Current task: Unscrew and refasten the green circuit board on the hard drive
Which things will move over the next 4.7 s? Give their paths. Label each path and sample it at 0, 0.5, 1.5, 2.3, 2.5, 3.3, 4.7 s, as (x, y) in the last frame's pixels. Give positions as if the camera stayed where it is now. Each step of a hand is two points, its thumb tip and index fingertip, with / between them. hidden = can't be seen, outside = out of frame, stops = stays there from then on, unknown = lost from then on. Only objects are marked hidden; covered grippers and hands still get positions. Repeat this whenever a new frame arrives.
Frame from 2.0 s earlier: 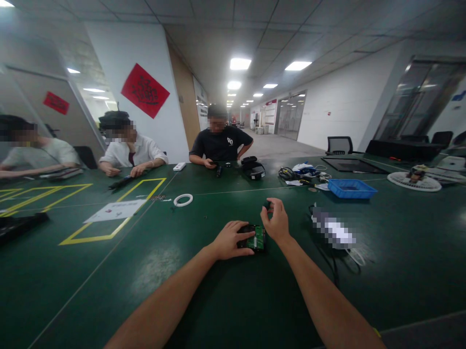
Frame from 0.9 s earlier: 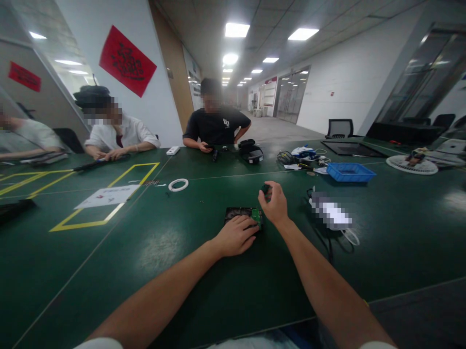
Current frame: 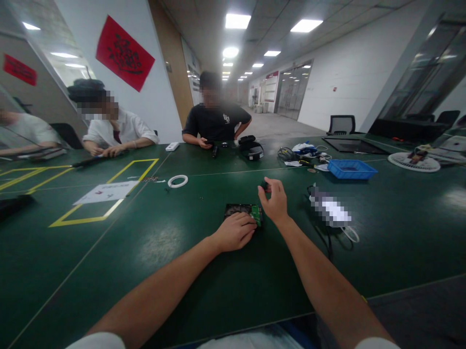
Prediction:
left hand: (253, 232)/(259, 229) (254, 235)/(259, 232) (204, 201)/(207, 196) (201, 202)/(207, 199) (202, 202)/(207, 200) (203, 199)/(200, 202) (200, 201)/(200, 202)

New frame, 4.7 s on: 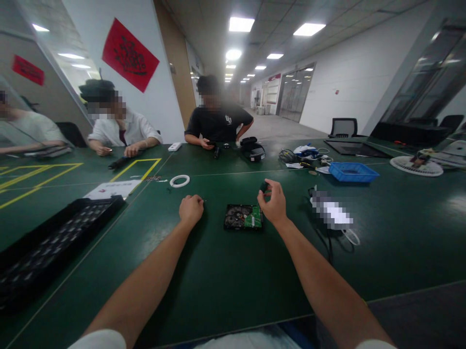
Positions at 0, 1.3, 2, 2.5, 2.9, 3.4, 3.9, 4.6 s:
screwdriver with dark green handle: (263, 190) (270, 190) (247, 206) (247, 206) (249, 207) (268, 196) (261, 205) (260, 207)
left hand: (202, 201)/(201, 201) (211, 192)/(213, 190) (240, 197)/(239, 195) (240, 197)/(239, 196) (240, 198)/(243, 196) (246, 232)/(252, 209) (245, 220)/(247, 207) (246, 220)/(247, 206)
right hand: (262, 191)/(266, 180) (266, 188)/(270, 178) (241, 202)/(239, 200) (242, 201)/(241, 201) (244, 202)/(243, 202) (264, 194)/(265, 195) (255, 205)/(256, 205) (252, 207)/(254, 207)

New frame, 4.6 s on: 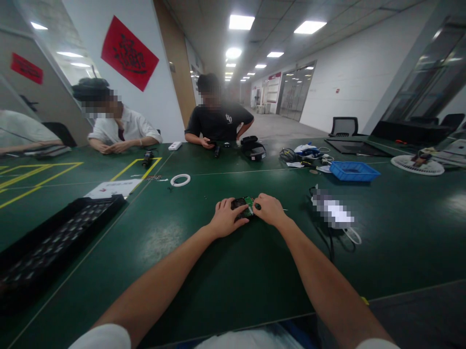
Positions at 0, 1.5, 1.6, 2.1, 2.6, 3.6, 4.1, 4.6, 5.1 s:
screwdriver with dark green handle: (261, 207) (271, 190) (270, 192) (269, 189) (262, 188) stops
right hand: (253, 206)/(255, 206) (264, 186)/(263, 189) (272, 182)/(266, 187) (266, 190)/(269, 183) (257, 192)/(266, 178) (260, 190)/(266, 178) stops

